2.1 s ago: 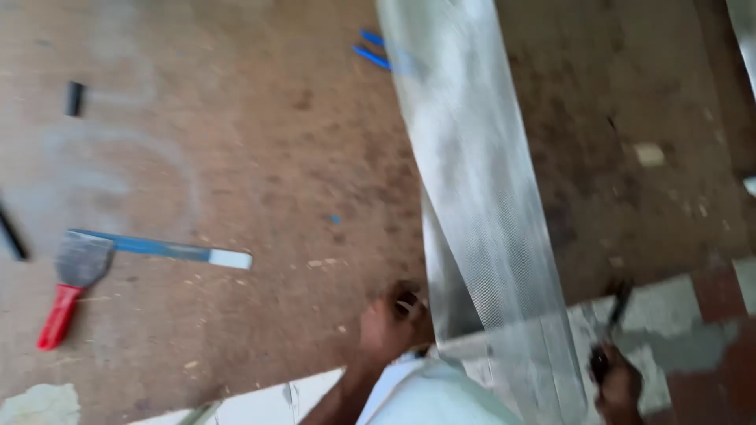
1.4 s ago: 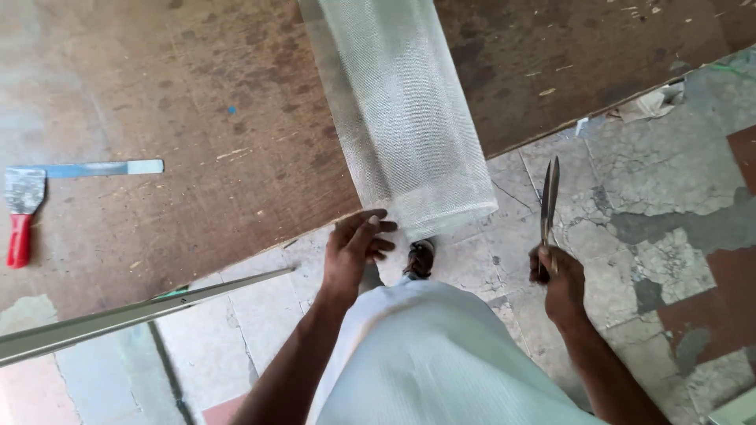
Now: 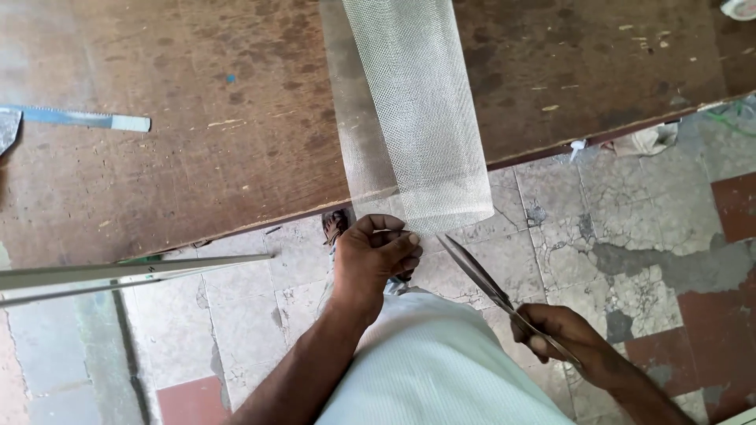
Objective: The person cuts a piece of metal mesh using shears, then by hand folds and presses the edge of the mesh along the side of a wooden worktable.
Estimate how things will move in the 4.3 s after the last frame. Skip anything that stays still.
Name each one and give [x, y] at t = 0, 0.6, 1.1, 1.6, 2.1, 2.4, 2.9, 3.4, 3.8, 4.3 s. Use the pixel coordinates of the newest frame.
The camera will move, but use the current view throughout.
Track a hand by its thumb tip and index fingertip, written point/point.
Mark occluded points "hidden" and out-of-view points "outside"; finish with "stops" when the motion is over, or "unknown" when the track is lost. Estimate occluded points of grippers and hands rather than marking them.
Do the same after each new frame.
metal mesh sheet: [399, 71] [363, 64] [361, 59] [377, 58] [385, 62] [377, 65] [346, 75] [360, 71] [360, 59] [351, 61]
metal shears: [501, 301] [458, 264] [459, 263] [470, 272] [428, 281] [383, 270] [371, 264] [365, 259] stops
left hand: [413, 236]/[401, 227] [391, 237]/[369, 231] [391, 237]/[368, 233] [358, 235]/[315, 214] [340, 224]/[338, 226] [333, 230]/[328, 231] [329, 232]/[333, 237] stops
right hand: [532, 339]/[523, 341] [488, 298]/[491, 307] [483, 297]/[493, 308] [493, 308]/[493, 311] [446, 303]/[454, 314] [405, 296]/[403, 304] [382, 285]/[372, 288] [379, 283]/[381, 292] [380, 282]/[376, 290] [380, 283]/[388, 293]

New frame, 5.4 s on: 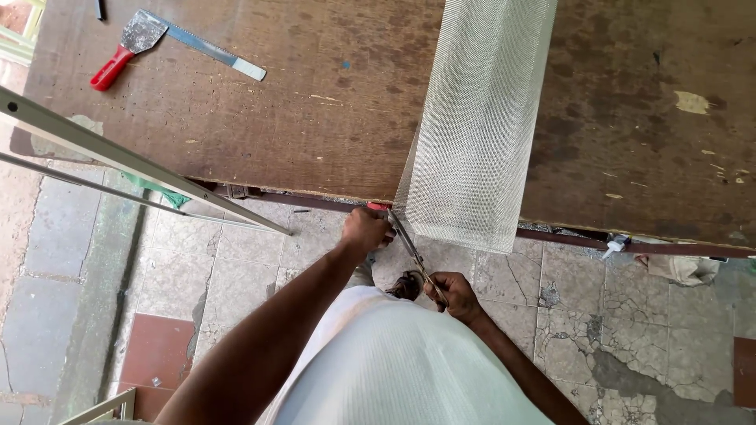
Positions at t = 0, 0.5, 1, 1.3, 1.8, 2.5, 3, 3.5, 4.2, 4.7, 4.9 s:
metal mesh sheet: [487, 77] [513, 63] [513, 63] [513, 63] outside outside outside outside [570, 25] [572, 36] [573, 24]
metal shears: [417, 259] [442, 287] [393, 254] [354, 176] [280, 100] [276, 112] [274, 120] stops
left hand: [389, 224]/[391, 227] [299, 187]/[283, 180] [404, 267]/[408, 262] [370, 189]/[365, 190] [304, 98]/[284, 71] outside [317, 15]/outside [409, 156]/[433, 136] [445, 198]/[445, 197] [450, 201]/[448, 191] [445, 194]/[445, 193]
right hand: [425, 285]/[428, 295] [453, 313]/[457, 317] [413, 301]/[415, 295] [475, 246]/[479, 230] [465, 193]/[482, 167] [483, 179]/[488, 173] [470, 159]/[484, 121] [468, 193]/[474, 157] [453, 213]/[460, 202] [455, 204]/[459, 202] [467, 212]/[470, 204]

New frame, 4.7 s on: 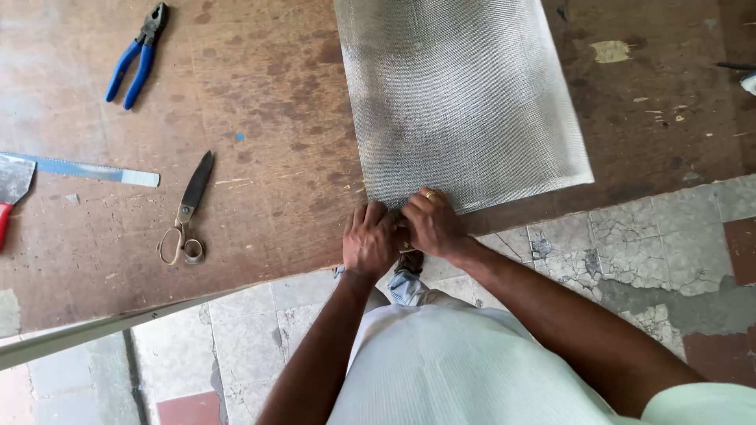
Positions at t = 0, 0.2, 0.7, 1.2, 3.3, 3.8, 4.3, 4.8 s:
metal mesh sheet: [451, 59] [444, 52] [446, 58] [443, 50] hidden outside [364, 47] [369, 47]
blue-handled pliers: [141, 53] [141, 53] [141, 53] [141, 53] [94, 79] [43, 192] stops
left hand: [400, 230]/[396, 219] [394, 223]/[394, 221] [389, 229]/[392, 227] [389, 226]/[390, 225] [108, 121]/[88, 100] [133, 154]/[105, 134] [314, 227]/[316, 224] [311, 223]/[316, 222]
right hand: [410, 221]/[414, 218] [423, 231]/[423, 222] [434, 210]/[433, 215] [458, 218]/[456, 212] unknown

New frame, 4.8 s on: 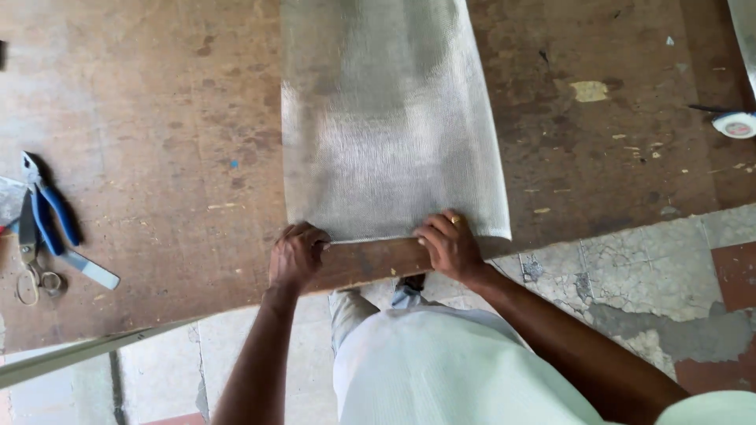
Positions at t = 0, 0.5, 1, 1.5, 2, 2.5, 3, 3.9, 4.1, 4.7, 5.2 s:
metal mesh sheet: [384, 77] [391, 80] [398, 87] [402, 71] [406, 77] [407, 74] [404, 74] [408, 91] [405, 77] [350, 47] [303, 52]
left hand: [320, 241]/[325, 241] [316, 243]/[321, 243] [317, 244]/[323, 245] [316, 239]/[321, 241] [317, 236]/[321, 241] [316, 237]/[321, 238] [316, 236]/[319, 237] [304, 244]/[313, 242] [304, 249]/[312, 248] [274, 207]/[248, 184] [241, 250]/[222, 220]
right hand: [421, 236]/[419, 234] [436, 233]/[430, 234] [468, 235]/[460, 233] [487, 227]/[479, 224] [511, 222]/[502, 222] [528, 223]/[519, 219] [528, 232]/[518, 224] [533, 232]/[520, 221] [527, 233]/[520, 220] [359, 241]/[355, 231] [286, 240]/[271, 229]

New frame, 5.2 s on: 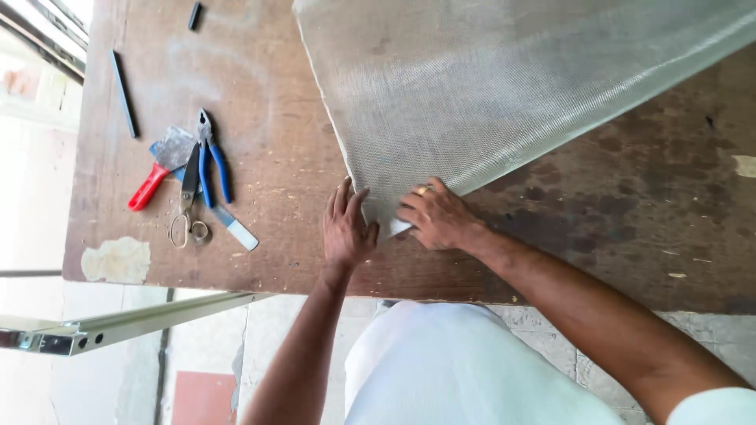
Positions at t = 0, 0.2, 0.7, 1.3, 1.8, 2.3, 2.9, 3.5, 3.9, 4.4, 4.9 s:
metal mesh sheet: [508, 53] [497, 55] [495, 60] [495, 68] [503, 68] [503, 72] [502, 73] [498, 65] [506, 61] [514, 73] [523, 77]
left hand: [371, 227]/[365, 193] [381, 240]/[374, 219] [364, 231]/[361, 228] [356, 241]/[350, 219] [339, 235]/[334, 208] [354, 239]/[348, 217] [360, 238]/[355, 218] [359, 236]/[362, 234] [358, 233]/[361, 232] [356, 230]/[359, 230] [350, 230]/[352, 227]
right hand: [417, 229]/[405, 214] [400, 227]/[392, 213] [386, 224]/[381, 222] [382, 226]/[383, 225] [382, 226]/[384, 224] [383, 227]/[385, 224] [382, 228]/[384, 224] [389, 226]/[390, 224] [411, 221]/[408, 220] [433, 214]/[430, 215] [453, 210]/[451, 211]

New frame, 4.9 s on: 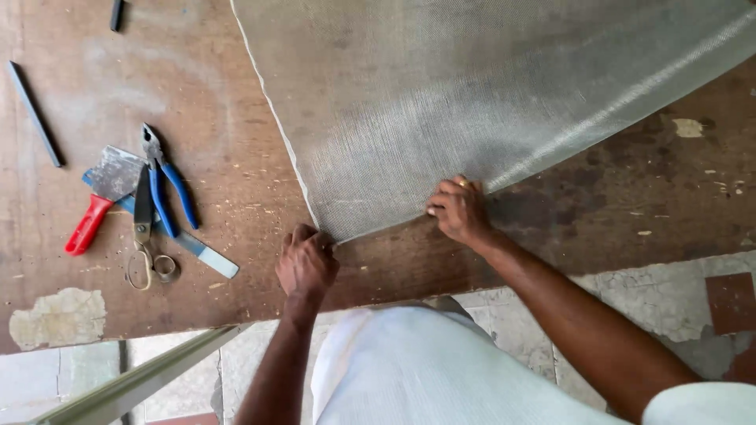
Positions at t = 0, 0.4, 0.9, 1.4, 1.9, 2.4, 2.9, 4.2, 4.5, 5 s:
metal mesh sheet: [484, 71] [483, 66] [484, 72] [483, 77] [485, 85] [484, 95] [478, 91] [496, 121] [504, 126] [545, 115]
left hand: [330, 247]/[332, 243] [301, 237]/[304, 233] [280, 227]/[283, 224] [274, 230]/[279, 225] [271, 231]/[275, 228] [264, 232]/[267, 225] [258, 234]/[260, 227] [253, 236]/[252, 232] [253, 241]/[249, 233] [499, 229]/[505, 203]
right hand: [432, 209]/[429, 210] [429, 204]/[424, 204] [440, 198]/[433, 199] [456, 207]/[452, 203] [470, 207]/[468, 207] [489, 210]/[486, 207] [508, 212]/[503, 208] [568, 222]/[564, 219] [579, 227]/[577, 224] [580, 224]/[576, 223]

